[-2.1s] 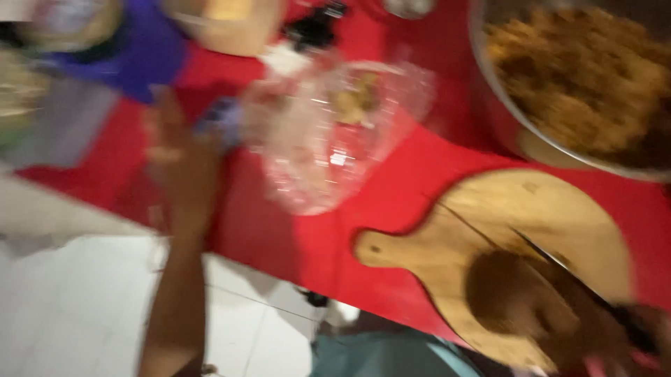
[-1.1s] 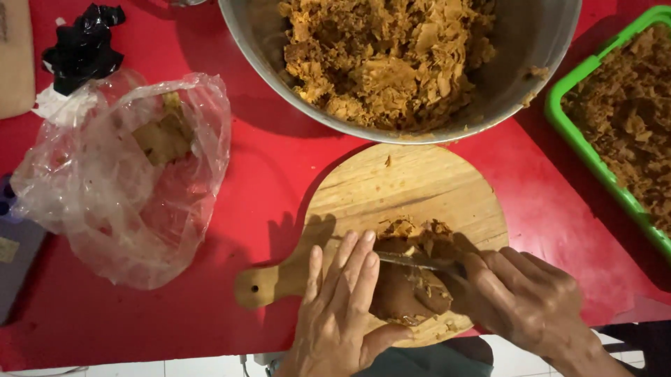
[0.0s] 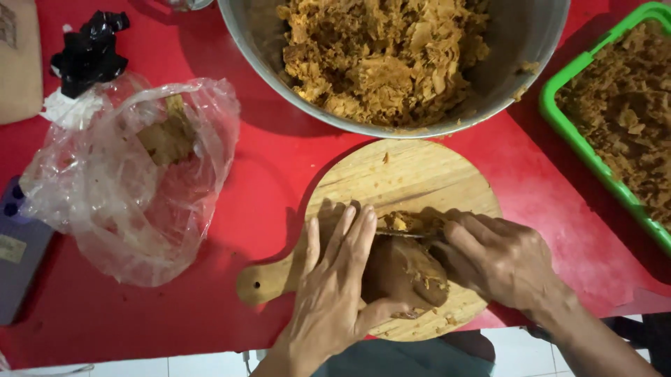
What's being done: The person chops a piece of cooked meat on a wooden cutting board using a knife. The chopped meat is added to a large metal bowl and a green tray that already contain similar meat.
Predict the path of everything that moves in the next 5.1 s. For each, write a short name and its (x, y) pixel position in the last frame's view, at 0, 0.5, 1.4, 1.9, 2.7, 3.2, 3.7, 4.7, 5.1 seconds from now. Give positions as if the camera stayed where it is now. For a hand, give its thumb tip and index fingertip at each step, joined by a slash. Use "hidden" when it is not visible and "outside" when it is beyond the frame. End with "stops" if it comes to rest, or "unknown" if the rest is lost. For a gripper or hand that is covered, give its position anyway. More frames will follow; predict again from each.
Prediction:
black-handled kitchen knife: (428, 238) (437, 261) (436, 242) (447, 268) (452, 274) (461, 275) (447, 248) (450, 274) (431, 246)
left hand: (408, 306)/(369, 217) (415, 344)/(372, 247) (415, 314)/(377, 220) (408, 363)/(371, 246) (426, 364)/(386, 246) (428, 370)/(394, 246) (423, 307)/(390, 213) (396, 351)/(372, 266) (396, 326)/(353, 232)
right hand: (448, 241)/(449, 236) (463, 261)/(466, 259) (447, 249)/(456, 243) (467, 266)/(474, 263) (466, 281)/(473, 261) (470, 286)/(478, 267) (459, 258)/(467, 249) (476, 274)/(480, 270) (460, 244)/(460, 251)

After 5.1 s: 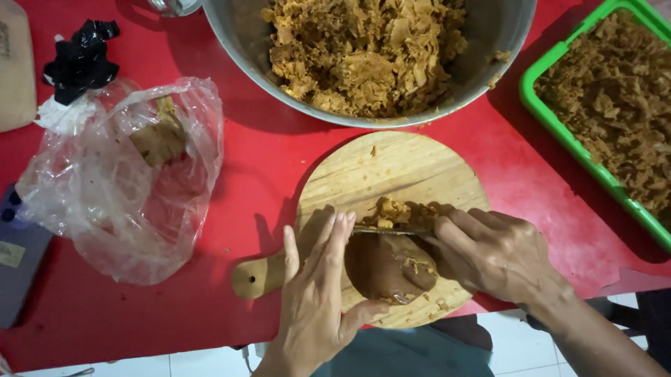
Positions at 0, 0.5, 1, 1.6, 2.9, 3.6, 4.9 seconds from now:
black-handled kitchen knife: (421, 232) (448, 253) (435, 235) (446, 255) (449, 256) (449, 254) (426, 232)
left hand: (387, 306)/(344, 219) (411, 358)/(372, 243) (400, 304)/(360, 212) (410, 328)/(380, 228) (410, 356)/(372, 245) (404, 347)/(373, 241) (387, 307)/(341, 217)
right hand: (449, 229)/(449, 236) (463, 264)/(468, 256) (443, 244)/(457, 242) (457, 262)/(464, 254) (463, 264)/(466, 253) (458, 265)/(463, 255) (436, 242)/(448, 234)

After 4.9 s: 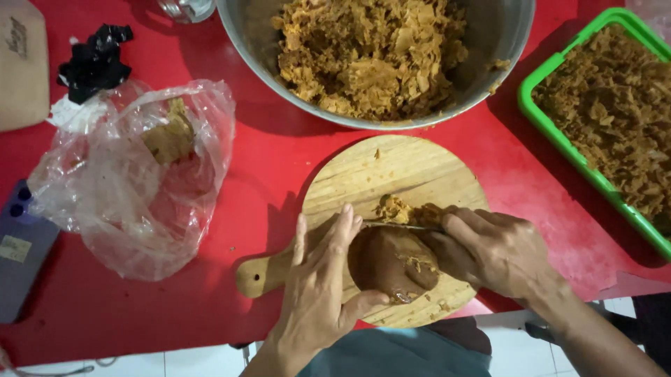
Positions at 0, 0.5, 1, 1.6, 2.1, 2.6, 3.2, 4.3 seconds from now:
black-handled kitchen knife: (428, 229) (434, 244) (420, 228) (440, 243) (446, 246) (438, 244) (449, 260) (425, 230)
left hand: (390, 298)/(347, 211) (398, 339)/(351, 247) (384, 292)/(339, 215) (401, 310)/(361, 221) (409, 326)/(379, 226) (412, 290)/(375, 200) (410, 359)/(375, 253) (390, 297)/(345, 211)
right hand: (437, 239)/(449, 231) (456, 247)/(464, 243) (438, 232)/(441, 227) (449, 248)/(459, 237) (462, 258)/(469, 254) (455, 250)/(465, 255) (467, 271)/(474, 262) (440, 240)/(448, 234)

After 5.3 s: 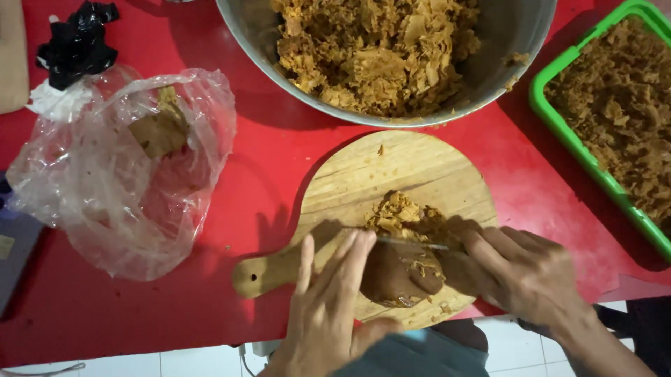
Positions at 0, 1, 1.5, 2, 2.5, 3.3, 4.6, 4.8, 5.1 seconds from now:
black-handled kitchen knife: (442, 247) (423, 229) (438, 243) (463, 268) (435, 239) (446, 249) (447, 257) (437, 240) (456, 269)
left hand: (403, 330)/(365, 243) (386, 300)/(343, 224) (402, 318)/(365, 236) (421, 366)/(387, 259) (408, 291)/(375, 213) (418, 292)/(389, 208) (422, 344)/(382, 245) (408, 301)/(369, 216) (418, 368)/(377, 260)
right hand: (457, 253)/(462, 240) (443, 234)/(449, 230) (452, 250)/(457, 239) (474, 273)/(475, 256) (452, 249)/(453, 236) (464, 259)/(469, 262) (485, 257)/(484, 269) (449, 246)/(460, 242) (497, 258)/(487, 267)

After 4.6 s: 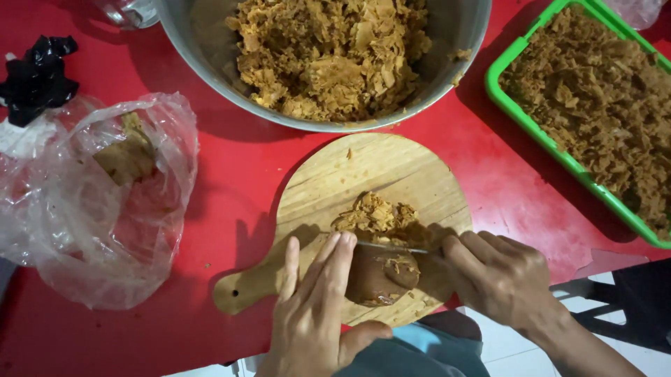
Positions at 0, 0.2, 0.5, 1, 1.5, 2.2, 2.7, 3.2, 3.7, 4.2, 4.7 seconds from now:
black-handled kitchen knife: (419, 250) (408, 235) (427, 261) (408, 243) (402, 232) (398, 229) (410, 245) (402, 229) (420, 254) (428, 260) (406, 239)
left hand: (393, 337)/(348, 245) (380, 297)/(335, 219) (389, 361)/(344, 261) (376, 330)/(330, 240) (372, 299)/(325, 224) (368, 301)/(322, 228) (377, 336)/(329, 251) (374, 312)/(325, 233) (379, 334)/(341, 245) (384, 365)/(347, 253) (375, 304)/(330, 227)
right hand: (453, 246)/(455, 258) (421, 240)/(430, 234) (463, 246)/(456, 256) (440, 235)/(440, 243) (418, 230)/(429, 231) (424, 221)/(427, 227) (446, 236)/(444, 246) (421, 238)/(436, 245) (465, 249)/(452, 266) (468, 251)/(463, 272) (455, 239)/(441, 246)

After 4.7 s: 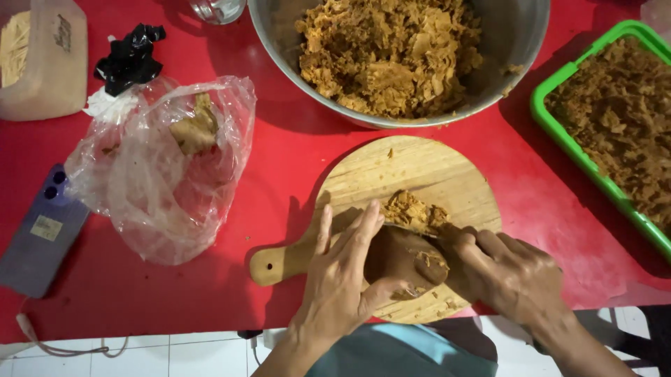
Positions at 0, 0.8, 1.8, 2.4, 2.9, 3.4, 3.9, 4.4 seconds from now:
black-handled kitchen knife: (436, 238) (460, 261) (447, 249) (450, 254) (431, 230) (442, 246) (457, 252) (433, 234)
left hand: (407, 282)/(373, 208) (426, 312)/(402, 220) (409, 309)/(374, 227) (414, 332)/(375, 241) (399, 288)/(364, 210) (410, 303)/(376, 222) (418, 331)/(386, 241) (398, 280)/(359, 210)
right hand: (485, 242)/(470, 248) (507, 269)/(490, 284) (513, 249)/(475, 248) (510, 251)/(475, 253) (463, 232)/(457, 236) (500, 244)/(471, 247) (501, 247)/(489, 257) (477, 233)/(460, 234)

